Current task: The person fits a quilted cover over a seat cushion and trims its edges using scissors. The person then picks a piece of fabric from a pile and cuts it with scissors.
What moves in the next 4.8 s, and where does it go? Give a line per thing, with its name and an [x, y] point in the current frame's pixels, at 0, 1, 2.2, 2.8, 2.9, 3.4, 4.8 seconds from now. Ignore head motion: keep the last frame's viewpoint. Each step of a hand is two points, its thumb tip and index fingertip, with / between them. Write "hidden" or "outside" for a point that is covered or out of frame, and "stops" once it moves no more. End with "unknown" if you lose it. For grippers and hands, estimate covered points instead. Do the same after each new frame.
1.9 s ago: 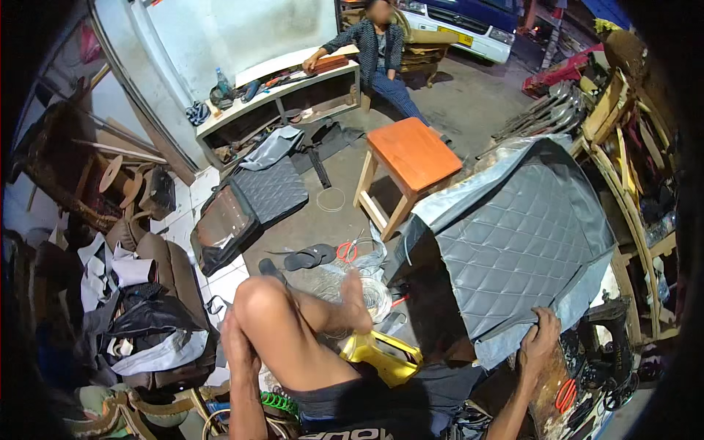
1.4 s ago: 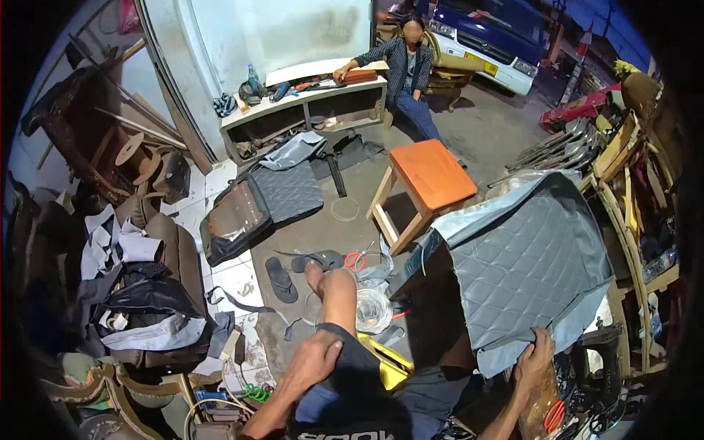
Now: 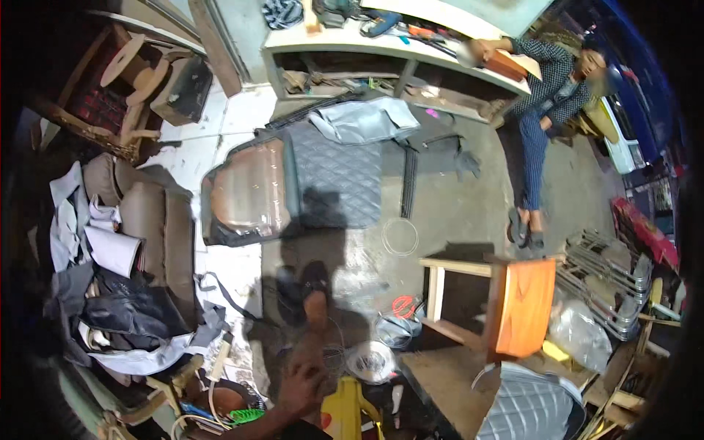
torn blue-grey seat cushion: [249, 192] [245, 186] [247, 148] [301, 196] [303, 197] [333, 199] [344, 195]
grey quilted fabric offcut: [336, 181] [331, 184] [490, 188] stops
left hand: [325, 389]/[325, 375] [295, 193]/[275, 175] [221, 161]/[219, 118] [240, 201]/[252, 197] [246, 211]/[258, 207] [321, 271]/[328, 266] [323, 214]/[327, 207]
right hand: outside [367, 204]/[380, 199] [335, 203]/[339, 192] [363, 216]/[355, 221] [369, 213]/[358, 217] [390, 201]/[402, 200] [373, 239]/[374, 229]

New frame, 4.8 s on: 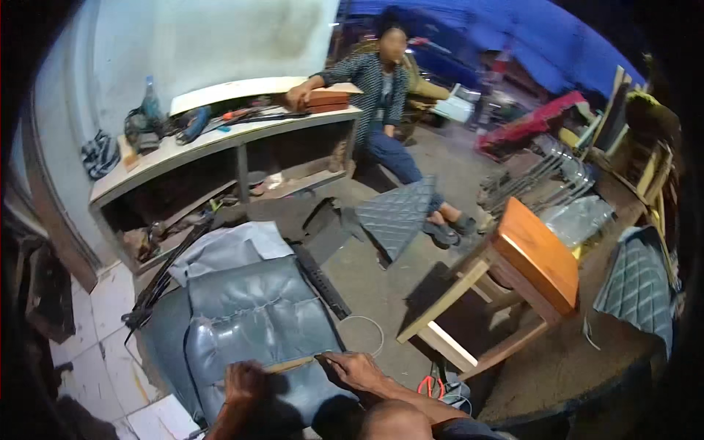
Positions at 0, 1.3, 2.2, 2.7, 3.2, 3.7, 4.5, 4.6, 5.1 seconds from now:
grey quilted seat cover with side flaps: [640, 284] [369, 174] [225, 304] [208, 302] [225, 322] [261, 333] [260, 314] [267, 322] [269, 340]
torn blue-grey seat cushion: [264, 341] [307, 362] [307, 362] [307, 362] [307, 362] [307, 362] hidden hidden hidden
left hand: [259, 379]/[257, 368] [259, 371]/[253, 353] [135, 370]/[131, 362] [114, 349]/[111, 338] [99, 251]/[94, 235] [171, 412]/[152, 406] [182, 388]/[176, 389] [190, 388]/[184, 391] [199, 394]/[196, 399]
right hand: [336, 363]/[328, 352] [452, 273]/[450, 215] [327, 285]/[336, 279] [298, 260]/[301, 267] [332, 384]/[334, 379] [367, 289]/[367, 291] [351, 383]/[350, 381] [350, 388]/[353, 388] [360, 369]/[366, 374]

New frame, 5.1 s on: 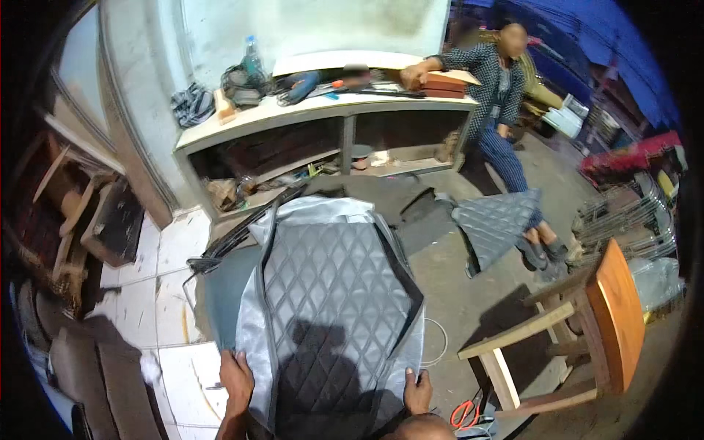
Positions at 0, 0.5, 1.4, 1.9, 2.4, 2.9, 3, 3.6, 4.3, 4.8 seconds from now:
grey quilted seat cover with side flaps: [330, 319] [317, 323] [328, 323] [323, 329] [316, 327] [304, 315] [311, 312] [329, 298] [336, 303] [337, 309]
left hand: [240, 353]/[235, 356] [224, 356]/[220, 353] [228, 387]/[225, 388] [232, 390]/[225, 385] [261, 416]/[262, 416] [233, 406]/[231, 408] [215, 384]/[212, 384] [369, 325]/[382, 312] [391, 314]/[395, 306] [399, 323]/[390, 313]
right hand: [409, 371]/[412, 377] [399, 377]/[407, 376] [405, 385]/[405, 392] [410, 377]/[409, 378] [417, 323]/[419, 319] [389, 309]/[388, 309] [388, 308]/[386, 311] [402, 328]/[416, 318] [377, 338]/[403, 331] [398, 340]/[397, 340]

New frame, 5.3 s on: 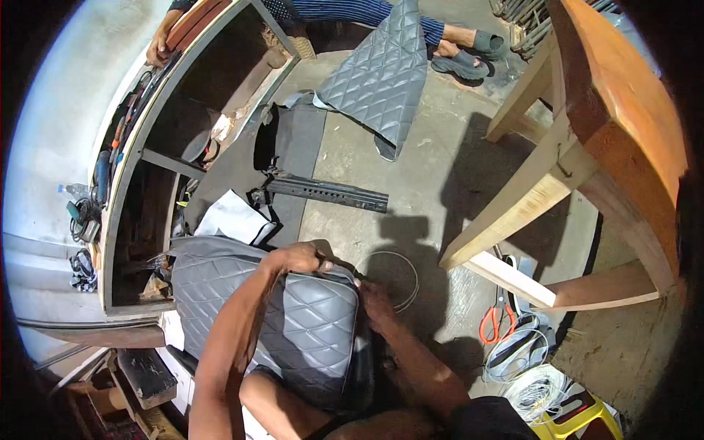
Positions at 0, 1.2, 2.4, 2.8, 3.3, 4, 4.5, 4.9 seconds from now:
grey quilted seat cover with side flaps: [275, 321] [258, 313] [242, 329] [249, 316] [307, 302] [298, 331] [264, 340] [263, 337]
left hand: [328, 269]/[315, 265] [185, 272]/[192, 282] [226, 386]/[232, 385] [201, 352]/[214, 356] [250, 234]/[245, 236] [191, 325]/[194, 324] [199, 329]/[199, 331] [201, 320]/[199, 319]
right hand: [352, 281]/[348, 285] [293, 296]/[298, 262] [226, 277]/[229, 246] [263, 249]/[287, 219] [370, 323]/[397, 312] [284, 293]/[289, 285] [219, 297]/[222, 282] [212, 295]/[213, 284]

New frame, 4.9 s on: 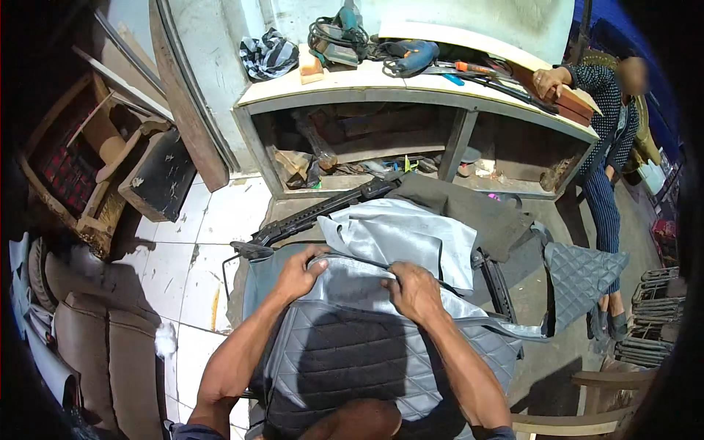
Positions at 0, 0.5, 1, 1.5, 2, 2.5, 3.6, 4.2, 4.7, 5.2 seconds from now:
grey quilted seat cover with side flaps: [374, 352] [369, 352] [364, 354] [355, 344] [358, 344] [380, 345] [404, 355] [422, 362] [425, 373] [431, 382]
left hand: [324, 263]/[320, 256] [329, 259]/[329, 257] [331, 292]/[326, 256] [325, 260]/[325, 262] [319, 250]/[324, 256] [329, 246]/[330, 261] [474, 322]/[451, 310] [488, 348]/[494, 337] [495, 343]/[488, 335] [494, 339]/[485, 330]
right hand: [385, 277]/[394, 270] [385, 282]/[383, 270] [371, 291]/[360, 263] [361, 254]/[368, 254] [353, 264]/[372, 270] [447, 312]/[467, 297] [479, 323]/[496, 312] [469, 358]/[480, 356] [455, 406]/[464, 407] [461, 406]/[464, 402]

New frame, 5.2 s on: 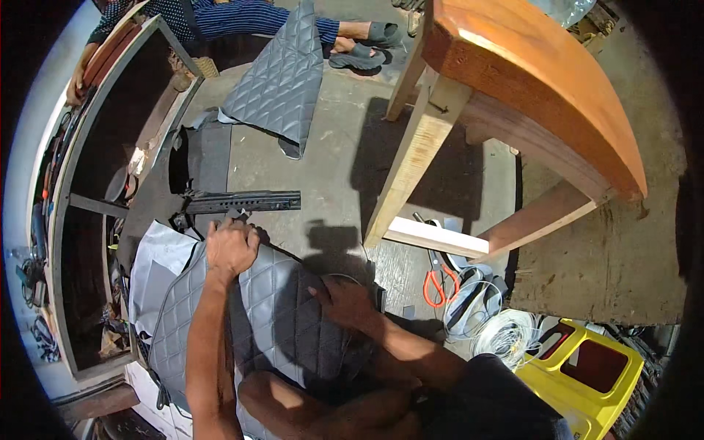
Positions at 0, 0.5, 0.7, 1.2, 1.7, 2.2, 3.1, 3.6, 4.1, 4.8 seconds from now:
grey quilted seat cover with side flaps: [264, 319] [263, 323] [269, 318] [258, 314] [250, 314] [245, 321] [248, 323] [246, 322] [235, 318] [242, 318]
left hand: [251, 232]/[245, 234] [244, 233]/[240, 223] [243, 256]/[235, 234] [276, 328]/[269, 313] [357, 321]/[347, 295] [345, 321]/[342, 293] [373, 341]/[364, 316] [357, 339]/[356, 320] [351, 299]/[339, 298] [359, 306]/[344, 293]
right hand: [311, 293]/[320, 278] [383, 348]/[380, 335] [401, 326]/[406, 315] [367, 290]/[360, 285] [361, 318]/[348, 317] [333, 322]/[325, 309] [376, 316]/[370, 314] [357, 302]/[347, 302] [338, 316]/[333, 309] [371, 298]/[366, 301]

